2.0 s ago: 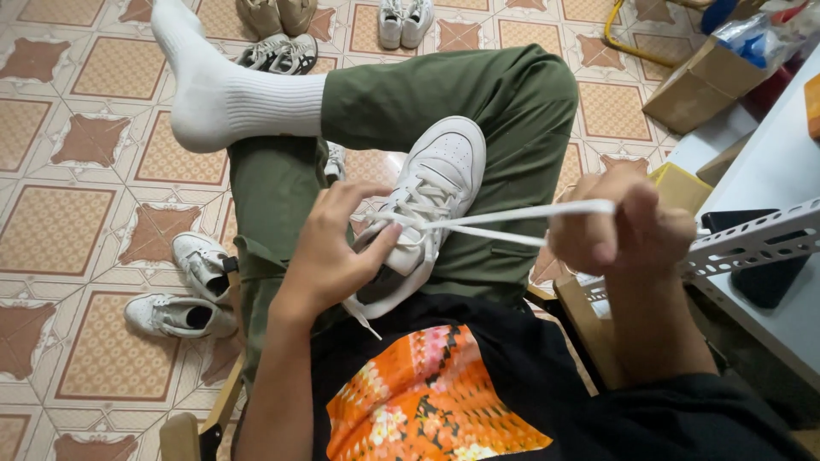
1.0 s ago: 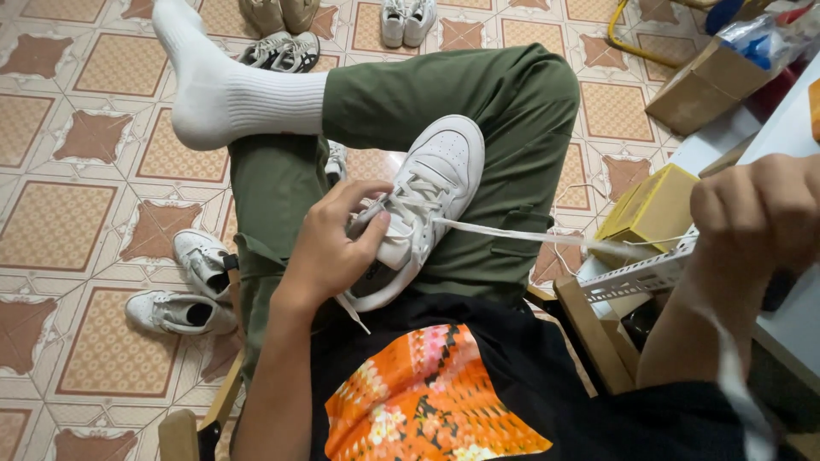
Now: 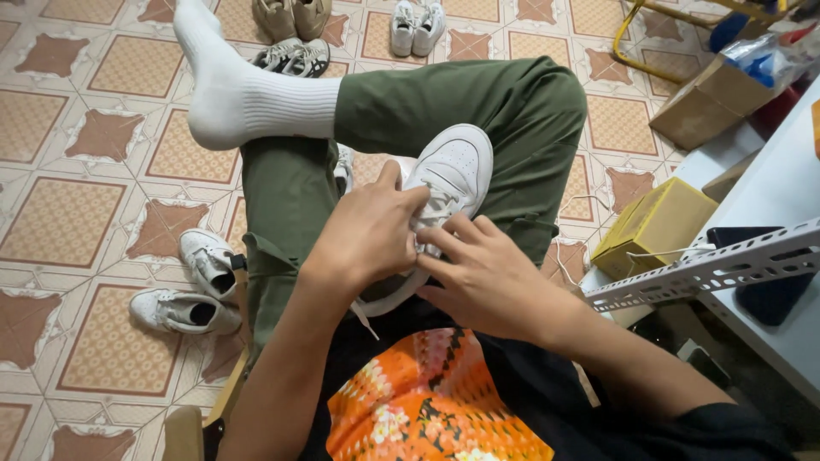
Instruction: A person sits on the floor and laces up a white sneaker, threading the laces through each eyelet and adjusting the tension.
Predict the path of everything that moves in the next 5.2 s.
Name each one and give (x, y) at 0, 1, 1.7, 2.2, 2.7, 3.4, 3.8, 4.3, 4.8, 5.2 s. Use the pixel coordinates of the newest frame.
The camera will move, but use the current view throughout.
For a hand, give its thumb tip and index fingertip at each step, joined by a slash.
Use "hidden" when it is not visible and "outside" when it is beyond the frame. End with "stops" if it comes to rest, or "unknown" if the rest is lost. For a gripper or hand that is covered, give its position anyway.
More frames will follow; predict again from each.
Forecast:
white shoelace: (433, 211) (413, 206) (411, 210) (419, 215) (415, 205) (440, 194) (418, 166) (420, 186) (426, 174) (415, 173)
left hand: (397, 231)/(411, 216) (405, 210)/(389, 205) (395, 215)/(400, 210) (417, 228)/(419, 231) (421, 214)/(416, 208) (412, 257)/(415, 199) (413, 269)/(418, 215) (434, 269)/(415, 249) (441, 274)/(428, 259) (439, 276)/(431, 261)
right hand: (423, 289)/(415, 258) (420, 276)/(437, 275) (419, 277)/(425, 265) (429, 232)/(417, 224) (432, 217)/(423, 222) (442, 139)/(436, 156) (426, 196)/(400, 143) (435, 215)/(428, 205) (428, 180)/(429, 184) (421, 188)/(416, 189)

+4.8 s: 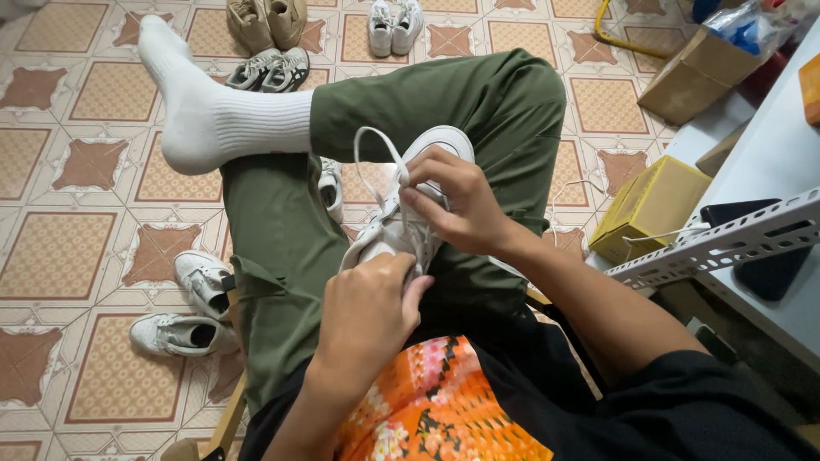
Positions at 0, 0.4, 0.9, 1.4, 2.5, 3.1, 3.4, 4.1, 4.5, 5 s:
white shoelace: (398, 186) (386, 186) (388, 214) (401, 194) (391, 198) (405, 191) (403, 191) (343, 271) (348, 246) (382, 218)
left hand: (425, 283)/(412, 268) (424, 286)/(415, 271) (427, 285)/(418, 270) (433, 295)/(420, 286) (431, 300)/(419, 296) (433, 305)/(418, 291) (435, 307)/(420, 293) (432, 300)/(417, 292) (421, 295)/(405, 282) (364, 205)/(357, 178)
right hand: (401, 191)/(402, 195) (393, 201)/(390, 202) (396, 226)/(398, 218) (408, 195)/(406, 191) (399, 197)/(398, 195) (408, 155)/(413, 142) (404, 137)/(408, 121) (361, 451)/(339, 446) (398, 209)/(403, 201) (398, 212)/(403, 208)

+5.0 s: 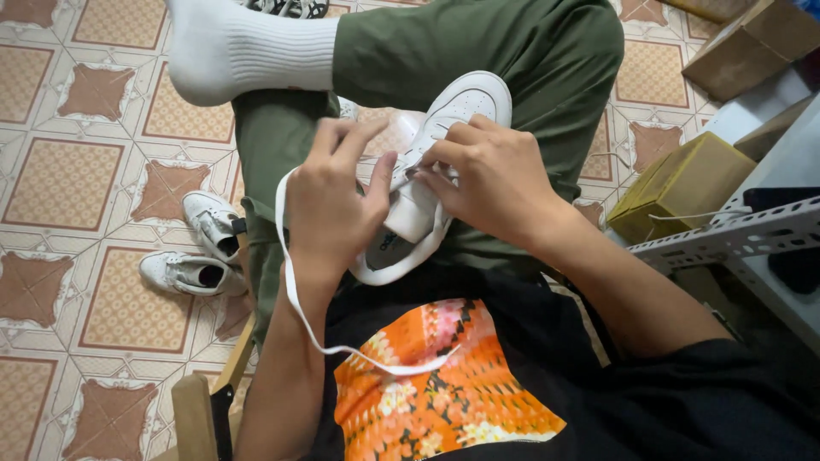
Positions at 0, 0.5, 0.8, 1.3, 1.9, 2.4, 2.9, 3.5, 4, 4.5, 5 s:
white shoelace: (407, 173) (416, 175) (417, 176) (419, 170) (416, 168) (438, 192) (450, 181) (433, 164) (447, 154) (468, 162) (448, 181)
left hand: (392, 155)/(387, 125) (403, 160)/(399, 170) (408, 161)/(394, 175) (376, 171)/(380, 165) (378, 170)/(380, 180) (429, 208)/(394, 186) (399, 194)/(394, 174) (402, 193)/(393, 181) (399, 188)/(396, 175) (396, 187)/(391, 158) (385, 161)/(398, 139)
right hand: (426, 169)/(432, 164) (433, 173)/(436, 172) (433, 175)/(438, 181) (444, 174)/(455, 188) (445, 177)/(458, 196) (478, 201)/(494, 222) (483, 155)/(509, 194) (444, 176)/(450, 175) (481, 122)/(488, 141) (559, 82)/(562, 93) (455, 260)/(479, 265)

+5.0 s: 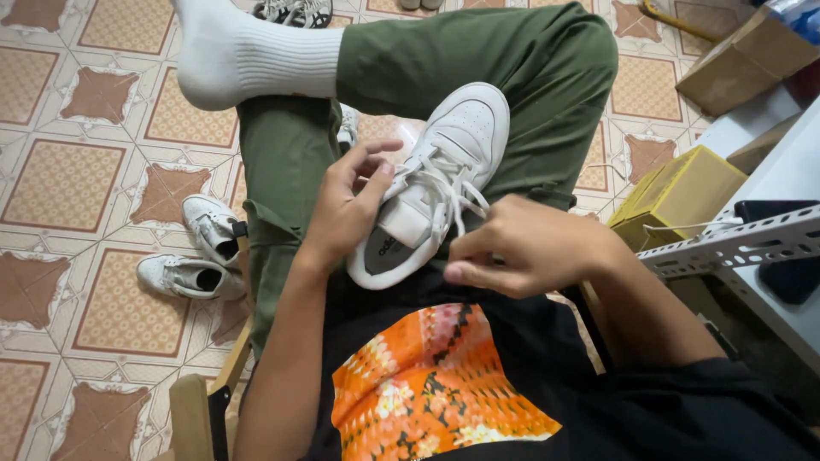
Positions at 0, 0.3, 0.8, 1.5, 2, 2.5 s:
white shoelace: (451, 188) (436, 180) (425, 175) (462, 187) (462, 182) (464, 197)
left hand: (388, 168)/(402, 148) (391, 168)/(400, 145) (398, 168)/(396, 143) (411, 183)/(417, 161) (401, 181)/(420, 146) (394, 182)/(403, 166)
right hand: (457, 265)/(481, 271) (450, 183)/(454, 176) (432, 186)/(452, 191) (486, 161)/(486, 179) (517, 165)/(515, 186) (524, 200)/(521, 188)

